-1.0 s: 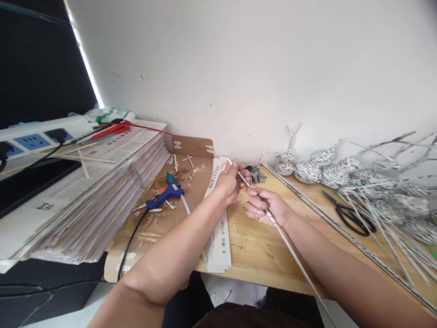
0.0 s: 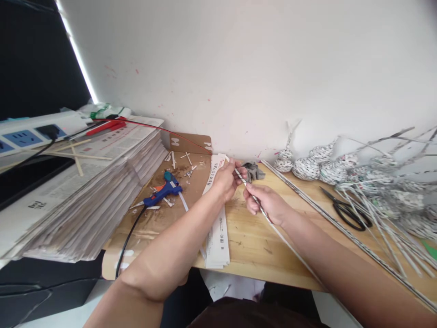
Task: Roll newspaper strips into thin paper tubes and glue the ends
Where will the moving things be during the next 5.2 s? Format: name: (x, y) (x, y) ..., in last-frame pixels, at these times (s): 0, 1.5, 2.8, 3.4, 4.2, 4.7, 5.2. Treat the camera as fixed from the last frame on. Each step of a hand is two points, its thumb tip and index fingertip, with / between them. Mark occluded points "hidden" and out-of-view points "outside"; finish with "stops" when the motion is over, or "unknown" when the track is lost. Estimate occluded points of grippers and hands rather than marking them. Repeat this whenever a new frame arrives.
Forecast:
thin rolled newspaper tube: (281, 237) (281, 226) (275, 226) (273, 230) (285, 266) (186, 319) outside
blue hot glue gun: (165, 190) (165, 190) (165, 190) (165, 190) (165, 190) (162, 189) (169, 181)
left hand: (233, 158)/(239, 165) (243, 162)/(249, 166) (250, 171)/(252, 170) (249, 167)/(245, 169) (255, 190)/(254, 196) (151, 260)/(154, 259) (130, 276)/(133, 267)
right hand: (246, 185)/(246, 197) (252, 182)/(255, 194) (240, 164)/(242, 168) (247, 163)/(246, 169) unknown

